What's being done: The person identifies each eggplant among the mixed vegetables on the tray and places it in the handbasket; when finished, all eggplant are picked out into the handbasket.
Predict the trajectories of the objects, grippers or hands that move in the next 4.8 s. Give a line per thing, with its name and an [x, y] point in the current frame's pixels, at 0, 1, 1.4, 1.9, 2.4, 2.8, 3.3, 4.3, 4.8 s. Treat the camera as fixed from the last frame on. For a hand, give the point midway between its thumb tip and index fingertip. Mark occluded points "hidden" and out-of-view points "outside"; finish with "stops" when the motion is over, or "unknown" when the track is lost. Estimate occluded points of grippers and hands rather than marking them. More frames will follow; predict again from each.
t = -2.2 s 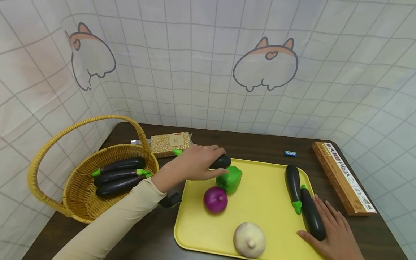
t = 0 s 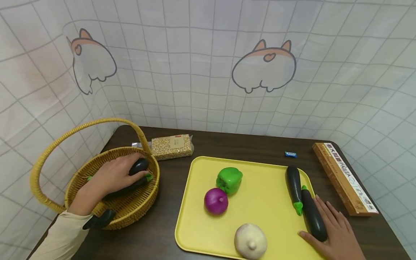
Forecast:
dark purple eggplant: [122, 173] [135, 197] stops
left hand: [149, 166] [149, 179] [156, 172] [180, 166] [217, 163] [241, 164] [271, 172] [293, 189] [293, 192]

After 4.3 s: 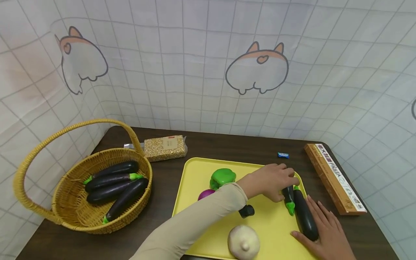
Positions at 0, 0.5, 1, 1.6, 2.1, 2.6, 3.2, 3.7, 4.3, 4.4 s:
dark purple eggplant: [287, 189] [288, 189] [280, 190] [269, 196] [271, 193] [265, 188] [235, 177] [204, 171] [160, 171] [152, 172]
left hand: [286, 189] [286, 193] [280, 193] [277, 202] [277, 199] [271, 194] [245, 182] [217, 173] [177, 172] [168, 173]

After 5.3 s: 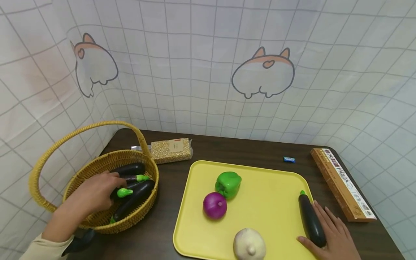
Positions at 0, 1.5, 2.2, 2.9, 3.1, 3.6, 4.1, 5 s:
dark purple eggplant: [312, 220] [312, 220] [312, 220] [312, 220] [312, 220] [304, 220] [290, 203] [264, 187]
left hand: [122, 193] [150, 182] [231, 181] [299, 205] [306, 209] [304, 216] [292, 202] [264, 191]

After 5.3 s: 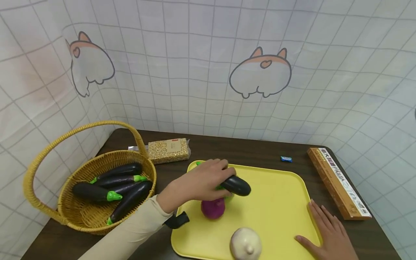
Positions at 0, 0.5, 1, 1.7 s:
dark purple eggplant: [224, 179] [179, 168] [130, 175] [125, 175]
left hand: [232, 186] [190, 174] [147, 175] [136, 173]

